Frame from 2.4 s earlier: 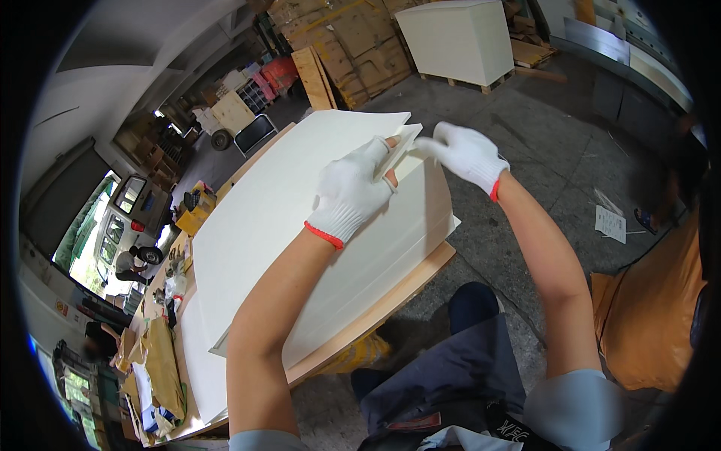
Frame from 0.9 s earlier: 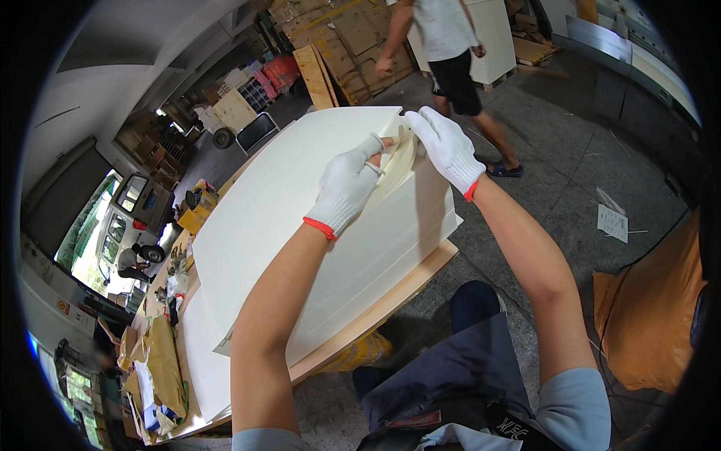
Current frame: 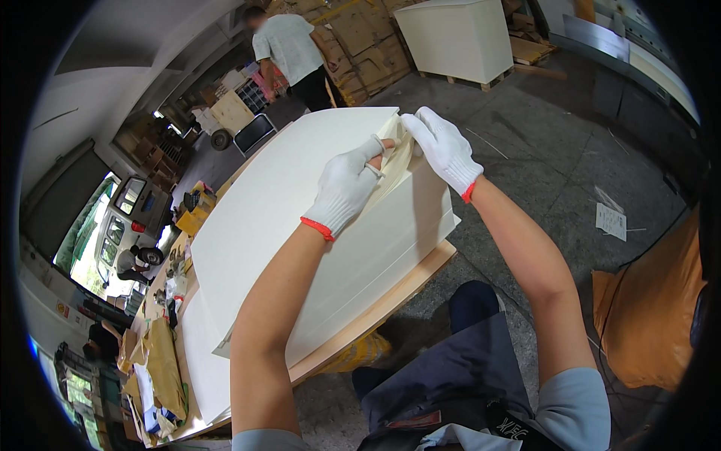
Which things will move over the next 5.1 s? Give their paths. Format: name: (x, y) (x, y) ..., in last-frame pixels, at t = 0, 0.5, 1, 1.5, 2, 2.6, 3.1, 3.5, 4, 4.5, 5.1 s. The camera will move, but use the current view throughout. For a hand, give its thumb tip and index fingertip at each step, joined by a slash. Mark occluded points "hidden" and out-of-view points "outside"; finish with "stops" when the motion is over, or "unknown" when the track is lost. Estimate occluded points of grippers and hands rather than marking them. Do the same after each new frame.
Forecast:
batch of large white paper sheets: (286, 189) (287, 189) (287, 190) (277, 193) (288, 208) (363, 275) (249, 349) (176, 349) (223, 340) (224, 339) (202, 337)
left hand: (382, 159)/(381, 145) (395, 165)/(391, 147) (391, 169)/(392, 149) (381, 168)/(374, 127) (338, 323)/(347, 303) (264, 354)/(283, 349) outside/(233, 441) (205, 420)/(203, 407) (228, 395)/(230, 389) (221, 406)/(221, 402) (295, 231)/(297, 206)
right hand: (408, 116)/(420, 133) (409, 116)/(421, 133) (409, 110)/(417, 135) (399, 118)/(378, 133) (329, 198)/(327, 205) (532, 241)/(514, 237) (253, 311)/(261, 309) (214, 388)/(216, 378) (247, 358)/(248, 356) (282, 387)/(284, 394) (436, 136)/(433, 147)

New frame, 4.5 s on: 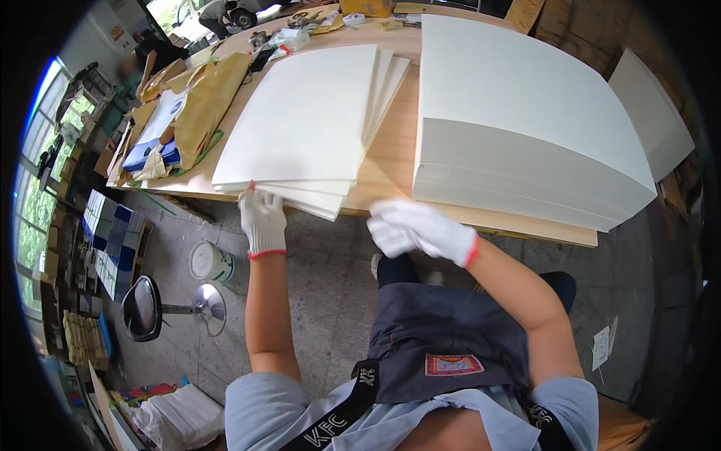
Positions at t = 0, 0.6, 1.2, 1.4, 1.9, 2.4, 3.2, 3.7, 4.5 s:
batch of large white paper sheets: (308, 116) (329, 90) stops
batch of large white paper sheets: (524, 85) (524, 85) (524, 85) (524, 85) (481, 68) stops
left hand: (251, 182)/(249, 179) (599, 122)/(611, 112) (608, 166)/(608, 138) (608, 159)/(607, 136) (613, 144)/(614, 133) (619, 156)/(620, 130) (618, 155)/(616, 135) (618, 142)/(618, 131) (623, 144)/(623, 137)
right hand: (385, 211)/(376, 219) (662, 179)/(651, 177) (642, 159)/(631, 176) (631, 159)/(630, 178) (651, 135)/(634, 151) (656, 148)/(639, 148) (654, 148)/(638, 154) stops

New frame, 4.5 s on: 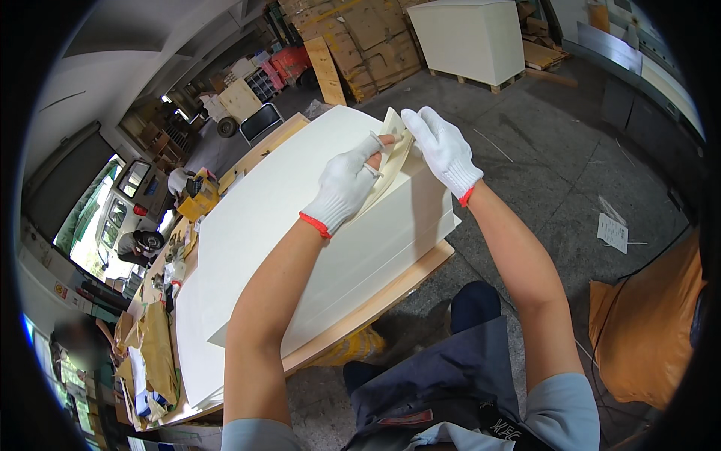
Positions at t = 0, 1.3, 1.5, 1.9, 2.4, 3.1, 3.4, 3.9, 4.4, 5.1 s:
left hand: (381, 157)/(384, 144) (394, 173)/(394, 151) (392, 180)/(402, 148) (388, 167)/(388, 144) (387, 164)/(387, 142) (384, 155)/(381, 133) (397, 170)/(389, 150) (396, 170)/(390, 147) (396, 169)/(391, 151) (392, 164)/(391, 147)
right hand: (408, 111)/(421, 136) (424, 119)/(433, 142) (447, 117)/(452, 138) (415, 156)/(442, 158) (404, 116)/(415, 135) (411, 116)/(419, 136) (412, 119)/(420, 133) (414, 118)/(421, 134) (413, 120)/(418, 132) (414, 120)/(417, 130)

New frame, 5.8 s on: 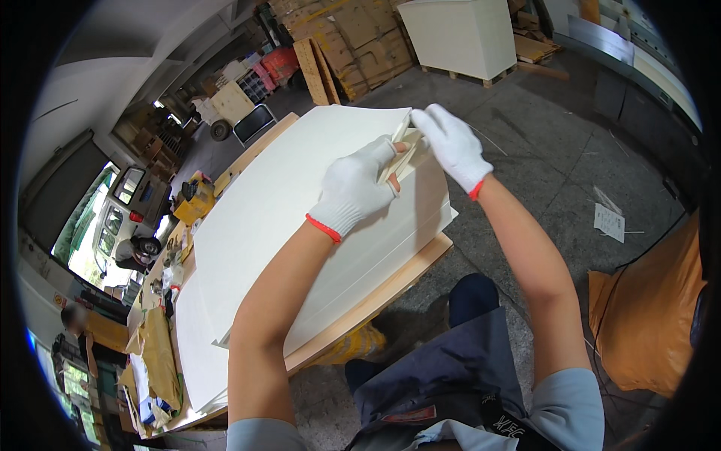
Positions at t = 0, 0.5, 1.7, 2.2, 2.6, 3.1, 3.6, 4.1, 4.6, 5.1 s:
batch of large white paper sheets: (288, 191) (287, 186) (289, 185) (289, 185) (289, 185) (290, 185) (290, 187) (289, 186) (277, 211) (290, 234)
left hand: (394, 175)/(398, 145) (389, 158)/(383, 142) (392, 155)/(389, 136) (401, 164)/(389, 144) (398, 163)/(390, 142) (401, 163)/(394, 145) (391, 155)/(393, 139) (400, 170)/(400, 144) (369, 216)/(355, 173) (261, 330)/(289, 309)
right hand: (421, 112)/(426, 125) (414, 152)/(436, 151) (413, 115)/(418, 134) (414, 118)/(419, 133) (414, 117)/(419, 132) (414, 118)/(418, 133) (415, 119)/(417, 132) (415, 119)/(419, 130) (353, 161)/(345, 168) (406, 185)/(398, 187)

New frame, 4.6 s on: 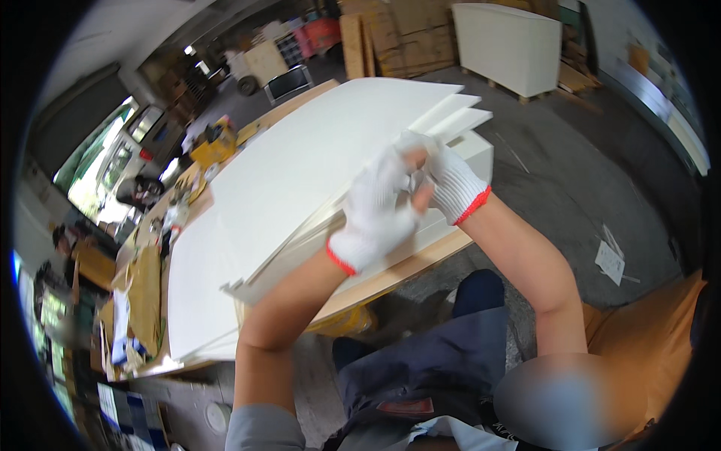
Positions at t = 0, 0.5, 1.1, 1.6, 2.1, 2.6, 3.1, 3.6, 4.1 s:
batch of large white paper sheets: (315, 163) (320, 193) (372, 253) (115, 321) (174, 291) (231, 248) stops
left hand: (422, 184)/(423, 139) (274, 283)/(308, 265) (284, 314)/(292, 304) (164, 363)/(171, 345) (198, 331)/(200, 326) (208, 313)/(183, 297) (241, 289)/(224, 253) (235, 246)/(223, 212) (364, 116)/(358, 110)
right hand: (410, 131)/(398, 137) (462, 164)/(448, 166) (571, 216)/(545, 199) (227, 309)/(210, 298) (233, 292)/(245, 297) (348, 343)/(347, 335) (491, 160)/(499, 143) (486, 162)/(498, 154) (477, 158)/(490, 152)

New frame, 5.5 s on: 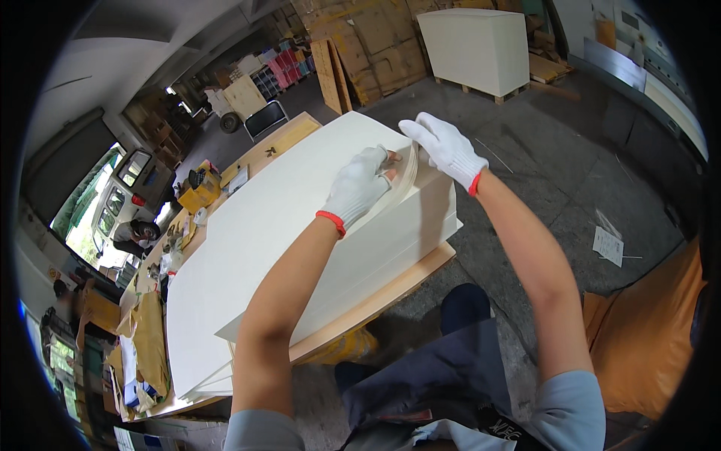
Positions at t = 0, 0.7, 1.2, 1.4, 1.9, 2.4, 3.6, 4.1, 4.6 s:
left hand: (392, 173)/(389, 159) (399, 173)/(393, 147) (406, 181)/(394, 159) (400, 174)/(394, 151) (408, 181)/(399, 163) (407, 184)/(403, 157) (402, 173)/(399, 151) (406, 167)/(401, 145) (409, 179)/(402, 158)
right hand: (404, 123)/(421, 142) (423, 124)/(427, 145) (423, 124)/(428, 143) (422, 123)/(427, 143) (423, 124)/(428, 144) (423, 123)/(427, 146) (421, 127)/(431, 152) (426, 129)/(431, 149) (427, 132)/(432, 150)

